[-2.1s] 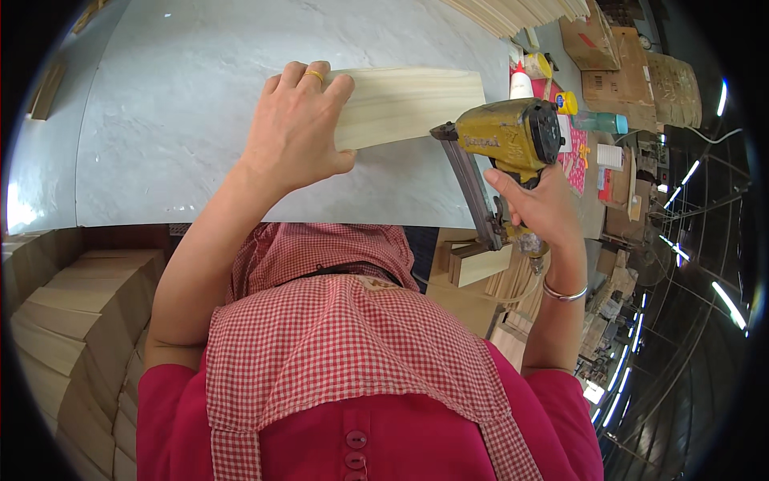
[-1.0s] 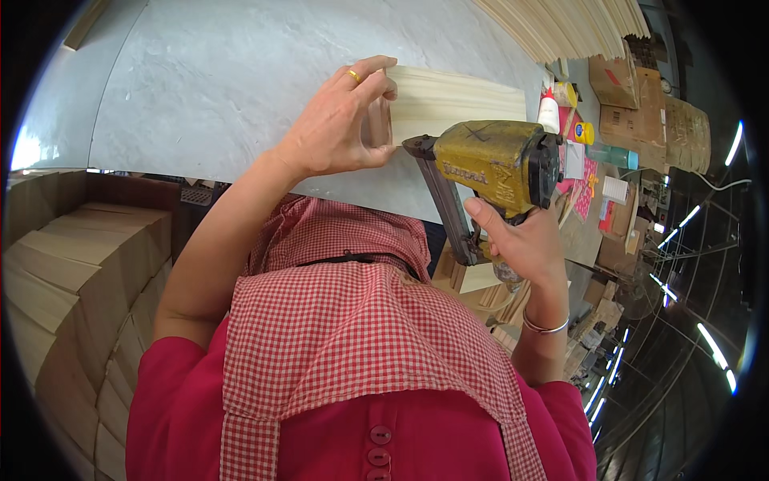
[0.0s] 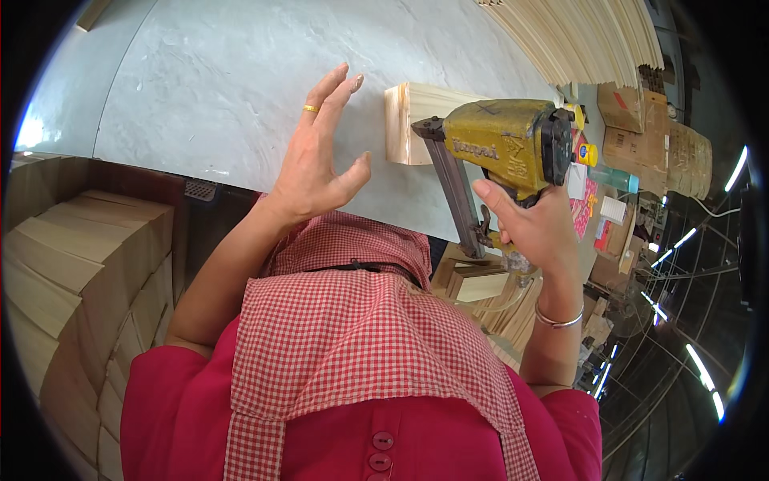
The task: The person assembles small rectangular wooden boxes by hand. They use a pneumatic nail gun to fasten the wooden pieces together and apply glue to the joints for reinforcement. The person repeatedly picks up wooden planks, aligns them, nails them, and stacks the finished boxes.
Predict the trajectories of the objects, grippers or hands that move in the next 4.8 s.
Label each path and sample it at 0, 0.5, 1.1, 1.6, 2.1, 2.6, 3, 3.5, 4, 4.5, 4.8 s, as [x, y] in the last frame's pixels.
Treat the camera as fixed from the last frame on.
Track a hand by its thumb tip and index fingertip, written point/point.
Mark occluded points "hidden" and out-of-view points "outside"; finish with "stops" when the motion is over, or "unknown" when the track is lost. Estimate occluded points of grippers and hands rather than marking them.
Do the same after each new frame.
yellow pneumatic nail gun: [499, 150] [512, 103] [513, 101] [510, 98] [563, 124] [556, 118] [587, 157] [542, 213] [543, 224] stops
rectangular wooden box: [442, 123] [439, 125] [438, 124] [437, 124] [455, 128] [454, 128] [476, 125] [320, 52] [310, 54] hidden hidden
left hand: [361, 155]/[360, 77] [410, 154]/[370, 76] [406, 156]/[370, 76] [404, 156]/[372, 81] [451, 160]/[465, 119] [448, 157]/[462, 117] [456, 150]/[464, 102] [267, 73]/[266, 69] [318, 152]/[324, 125] unknown
right hand: [479, 186]/[489, 169] [496, 134]/[505, 126] [494, 133]/[503, 134] [497, 130]/[504, 126] [548, 147]/[551, 143] [542, 140]/[542, 137] [568, 166]/[571, 174] [530, 232]/[549, 223] [516, 193]/[534, 182] [433, 166]/[446, 153] [428, 164]/[440, 148]

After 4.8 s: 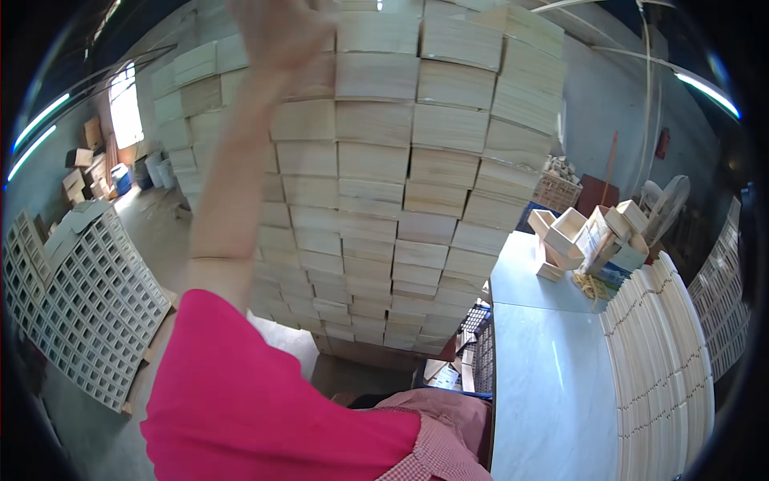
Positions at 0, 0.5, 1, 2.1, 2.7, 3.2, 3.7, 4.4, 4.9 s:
rectangular wooden box: [300, 10] outside outside [456, 3] hidden hidden hidden hidden hidden
left hand: outside outside [454, 14]/outside [493, 29]/[490, 11] unknown

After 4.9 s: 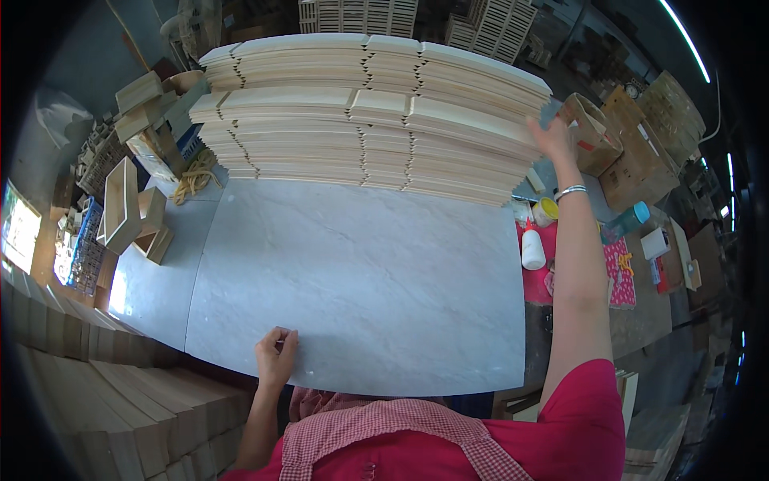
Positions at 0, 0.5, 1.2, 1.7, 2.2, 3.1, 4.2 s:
long grooved wooden plank: [379, 103] [361, 102] [345, 327] [355, 396] [317, 383] [280, 366] [333, 359]
left hand: [291, 331]/[290, 341] [281, 203]/[292, 211] [269, 306]/[279, 300] [261, 380]/[280, 363] [282, 383]/[294, 365] [287, 379]/[299, 361] [249, 334]/[259, 329]
right hand: [520, 121]/[543, 126] [464, 144]/[465, 114] [451, 370]/[456, 334] [546, 269]/[553, 255] [332, 239]/[323, 224] [218, 244]/[206, 240] [464, 340]/[477, 301]

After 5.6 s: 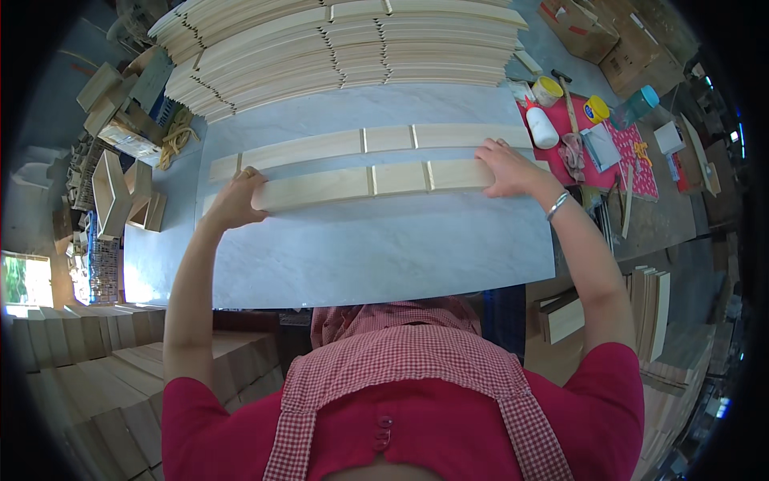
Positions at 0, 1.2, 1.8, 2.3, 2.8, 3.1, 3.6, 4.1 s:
long grooved wooden plank: [384, 179] [395, 263] [386, 240] [395, 253] [393, 260] [396, 266] stops
left hand: [260, 208]/[261, 177] [269, 299]/[251, 271] [222, 254]/[196, 246] [227, 257]/[205, 250] [224, 236]/[206, 230] [226, 237]/[208, 233] [231, 209]/[212, 207] [229, 187]/[209, 182]
right hand: [489, 181]/[482, 156] [497, 274]/[512, 251] [540, 227]/[551, 212] [544, 231]/[554, 219] [539, 207]/[548, 192] [542, 208]/[548, 193] [533, 175]/[542, 165] [524, 154]/[536, 144]

